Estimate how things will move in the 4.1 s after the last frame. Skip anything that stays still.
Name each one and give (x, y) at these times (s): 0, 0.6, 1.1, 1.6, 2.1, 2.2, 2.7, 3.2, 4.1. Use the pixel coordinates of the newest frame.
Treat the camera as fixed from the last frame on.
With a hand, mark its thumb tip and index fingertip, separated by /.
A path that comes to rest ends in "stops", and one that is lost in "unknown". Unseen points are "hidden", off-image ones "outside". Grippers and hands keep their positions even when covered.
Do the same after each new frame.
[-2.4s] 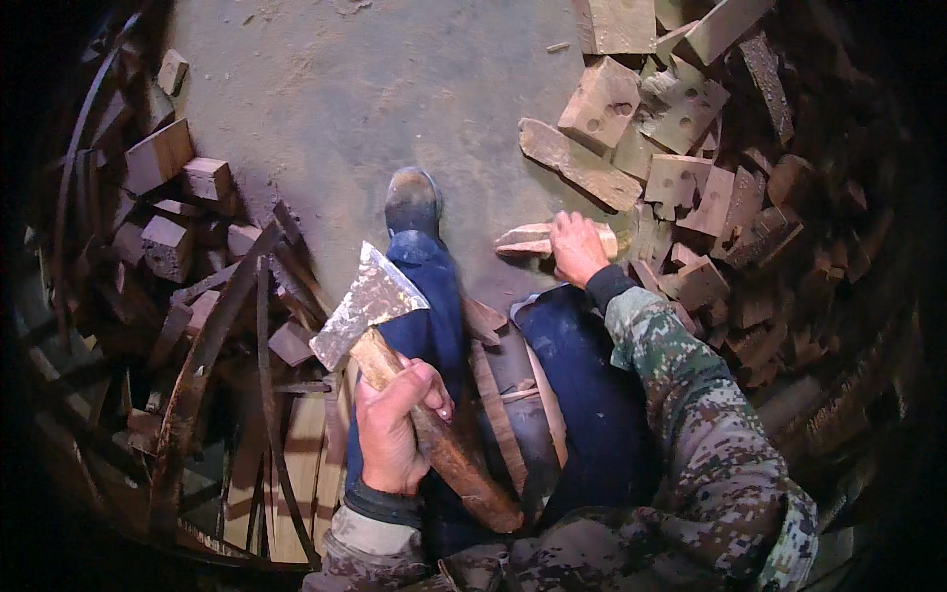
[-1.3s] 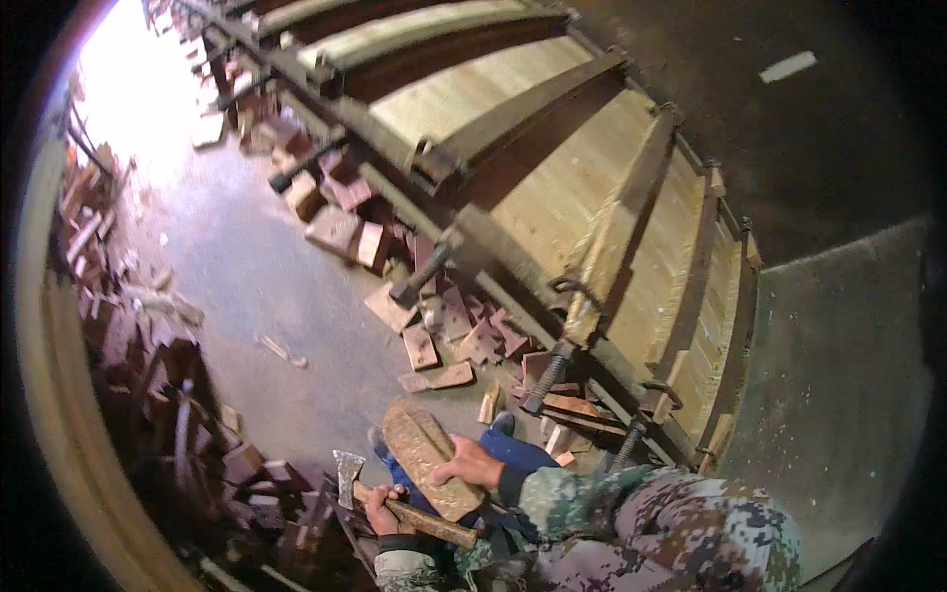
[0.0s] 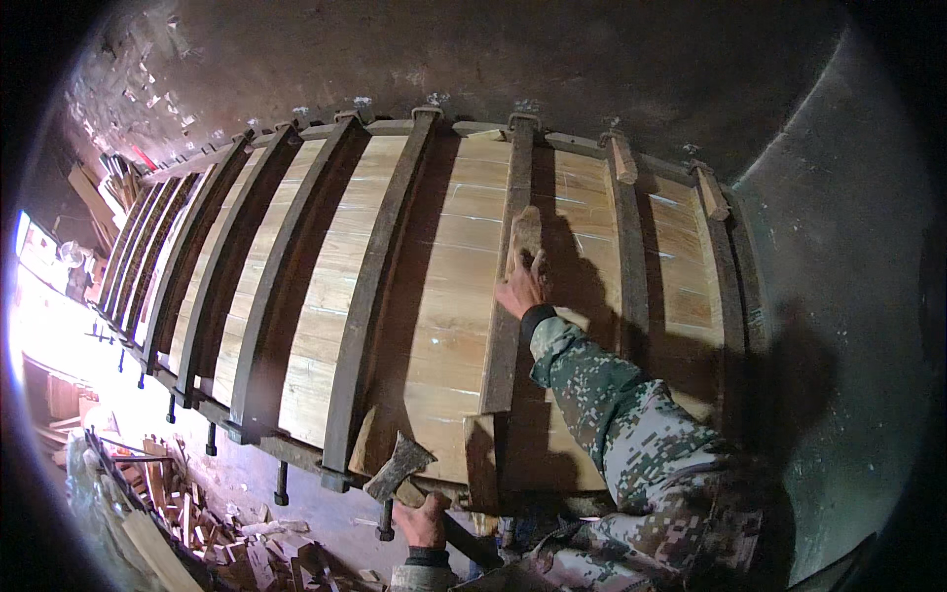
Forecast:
axe with wooden handle: (414, 494) (393, 490) (417, 422) (574, 261) (454, 245) (414, 250) (451, 238) (493, 217) (554, 164)
rough rounded wooden wedge: (524, 244) (523, 136) stops
left hand: (437, 489)/(425, 483) (415, 489)/(418, 485) (433, 416)/(429, 403) (513, 342)/(480, 312) (504, 361)/(483, 332) (511, 360)/(504, 339) (516, 354)/(496, 323) (514, 351)/(494, 318) (507, 360)/(482, 332)
right hand: (501, 281)/(523, 243) (504, 154)/(516, 136) (484, 278)/(484, 248) (599, 289)/(595, 264) (459, 282)/(466, 265) (430, 284)/(435, 267) (448, 262)/(458, 248) (478, 243)/(494, 226) (554, 187)/(548, 180)

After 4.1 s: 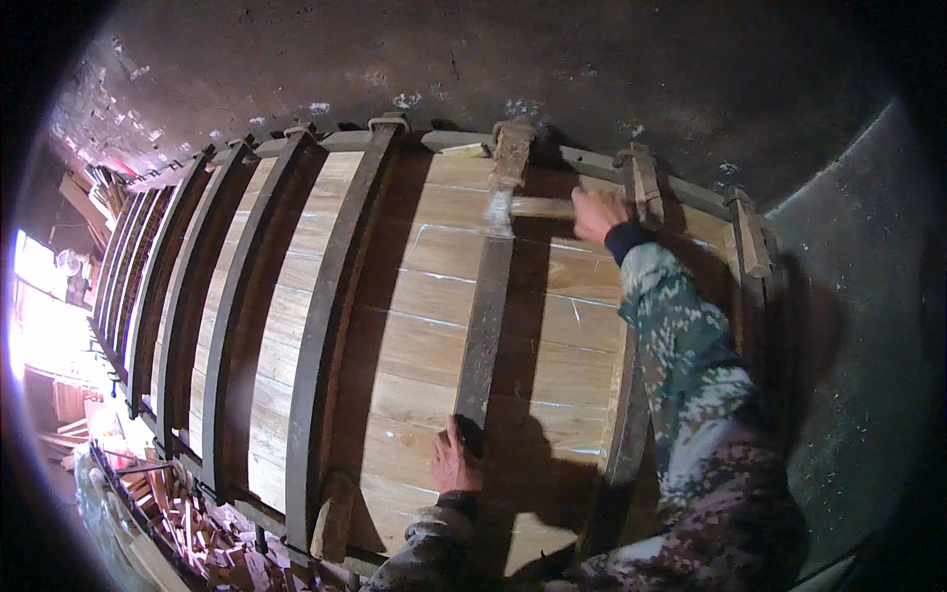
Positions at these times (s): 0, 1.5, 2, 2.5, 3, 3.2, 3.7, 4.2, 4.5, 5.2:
axe with wooden handle: (550, 209) (576, 354) (672, 323) (389, 436) (500, 317) (648, 207) (691, 199) (551, 464) (563, 473) (446, 587)
long rough wooden wedge: (333, 518) (333, 518) (333, 508) (352, 579) outside outside outside outside outside outside
left hand: (476, 450)/(448, 418) (486, 411)/(455, 369) (350, 504)/(331, 480) (381, 584)/(341, 573) outside outside outside outside outside (284, 560)/(303, 543)
right hand: (548, 244)/(540, 232) (560, 373)/(570, 380) (656, 351)/(665, 364) (438, 462)/(432, 443) (534, 360)/(527, 347) (594, 174)/(585, 207) (692, 233)/(687, 234) (572, 499)/(572, 491) (585, 506)/(593, 502) outside

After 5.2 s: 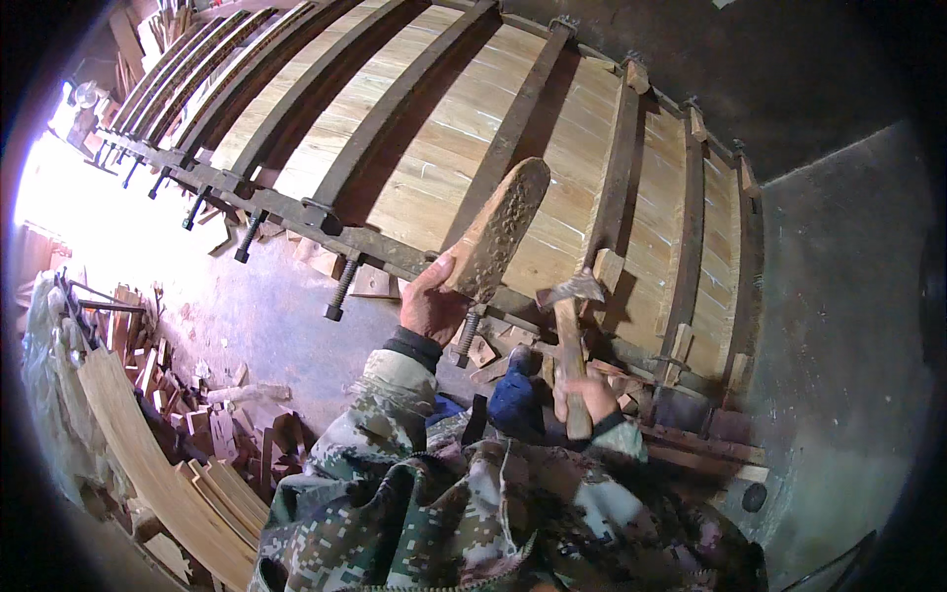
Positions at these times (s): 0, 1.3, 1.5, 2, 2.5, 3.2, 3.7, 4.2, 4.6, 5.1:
axe with wooden handle: (571, 348) hidden hidden hidden hidden (563, 247) (548, 298) (440, 481) (492, 498) (526, 465)
long rough wooden wedge: (496, 232) (526, 117) (527, 102) (553, 55) (565, 36) (553, 34) stops
broad tapered wooden wedge: hidden hidden hidden hidden hidden hidden hidden hidden (565, 438) (596, 405)
left hand: (441, 261)/(470, 246) (471, 242)/(474, 199) (471, 246)/(480, 204) (473, 266)/(478, 235) (474, 293)/(466, 270) (478, 261)/(475, 206) (458, 237)/(425, 218) (401, 478)/(407, 470) (455, 505)/(456, 498) (504, 467)/(499, 471)
right hand: (563, 383)/(558, 382) (514, 136)/(519, 138) (509, 120)/(532, 97) (531, 75)/(543, 61) (545, 47)/(554, 40) (565, 263)/(564, 257) (540, 316)/(554, 280) (457, 544)/(455, 538) (501, 472)/(508, 465) (570, 397)/(573, 394)

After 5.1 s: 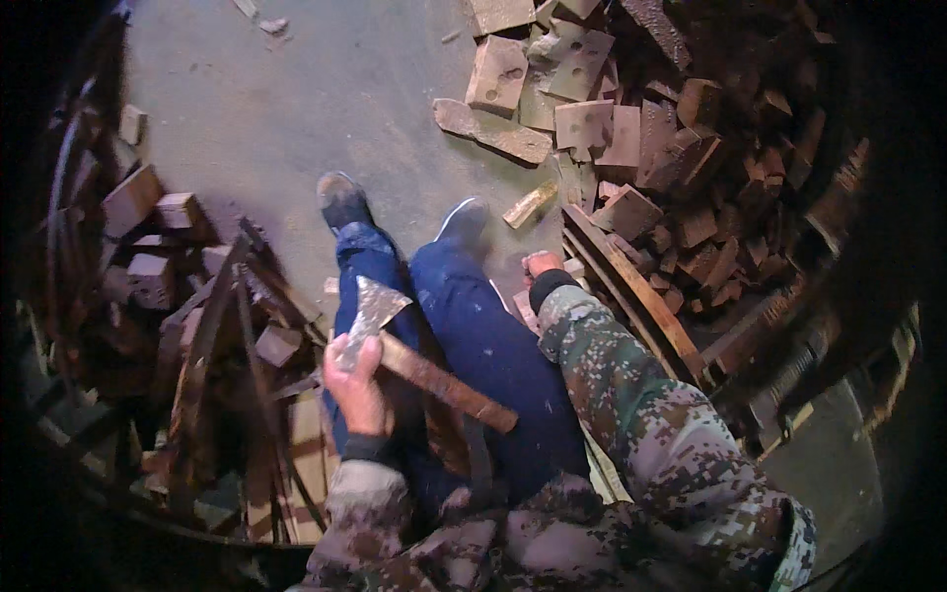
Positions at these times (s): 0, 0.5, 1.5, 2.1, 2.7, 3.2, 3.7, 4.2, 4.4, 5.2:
axe with wooden handle: (414, 366) (365, 356) (374, 421) hidden hidden hidden (581, 339) (391, 236) (420, 268) (426, 272)
small yellowish wooden wedge: (528, 206) (528, 202) (364, 276) hidden hidden hidden hidden hidden hidden hidden
broad tapered wooden wedge: (530, 300) (506, 298) (411, 289) hidden hidden hidden hidden hidden hidden hidden
flat pale wooden wedge: hidden hidden hidden hidden hidden (352, 251) (352, 251) (352, 251) (359, 242) (453, 291)
left hand: (370, 341)/(351, 332) (317, 336)/(308, 323) (313, 390)/(305, 370) unknown
right hand: (516, 263)/(520, 262) (520, 220)/(531, 220) (398, 324)/(422, 287) unknown

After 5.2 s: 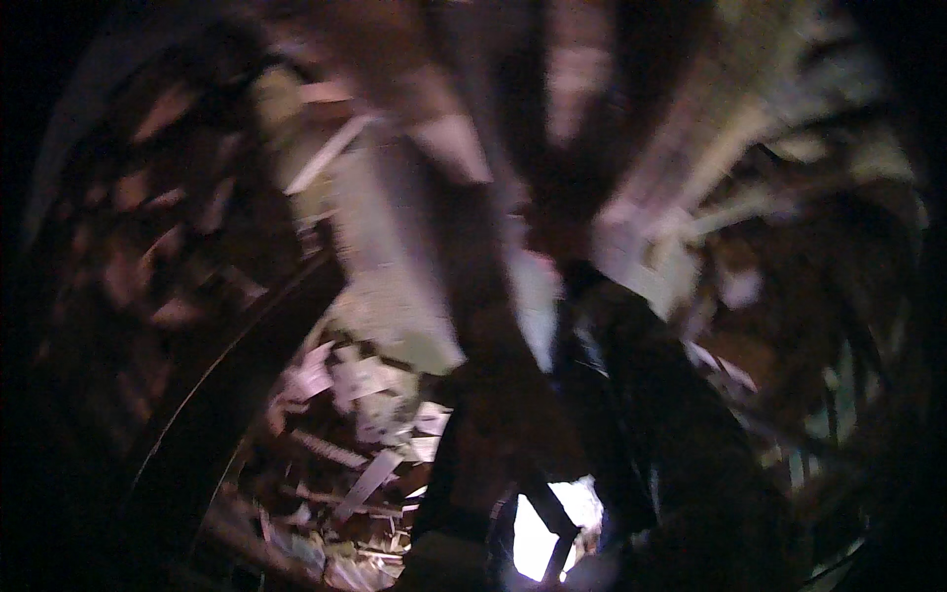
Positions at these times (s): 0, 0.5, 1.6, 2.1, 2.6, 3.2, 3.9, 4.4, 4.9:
axe with wooden handle: (530, 485) hidden hidden outside outside outside outside outside outside
flat pale wooden wedge: (511, 407) (517, 401) outside outside outside outside outside outside outside
bunch of wooden wedges: hidden (664, 270) hidden outside outside outside stops
left hand: (517, 424)/(511, 393) (499, 438)/(497, 410) outside outside outside outside outside outside outside
right hand: (535, 222)/(551, 197) (649, 257)/(670, 246) (671, 521)/(661, 492) outside outside outside outside outside outside

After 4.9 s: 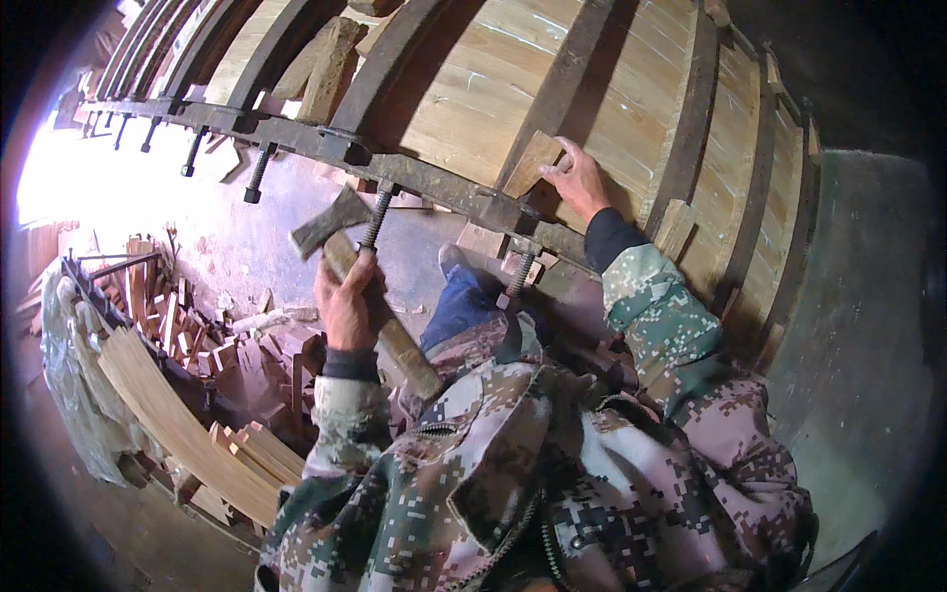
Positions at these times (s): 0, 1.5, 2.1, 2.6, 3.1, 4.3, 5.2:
axe with wooden handle: (363, 289) (578, 147) (579, 157) (669, 95) (583, 173) outside outside
flat pale wooden wedge: (533, 164) (511, 173) (515, 190) (515, 190) (515, 190) hidden hidden
left hand: (369, 256)/(357, 253) (536, 179)/(500, 157) (348, 290)/(304, 291) (347, 306)/(303, 305) (409, 121)/(365, 107) (544, 142)/(517, 82) (546, 142)/(515, 84)
right hand: (540, 172)/(556, 141) (622, 169)/(613, 143) (638, 160)/(635, 155) (677, 76)/(678, 71) (623, 199)/(615, 177) outside outside

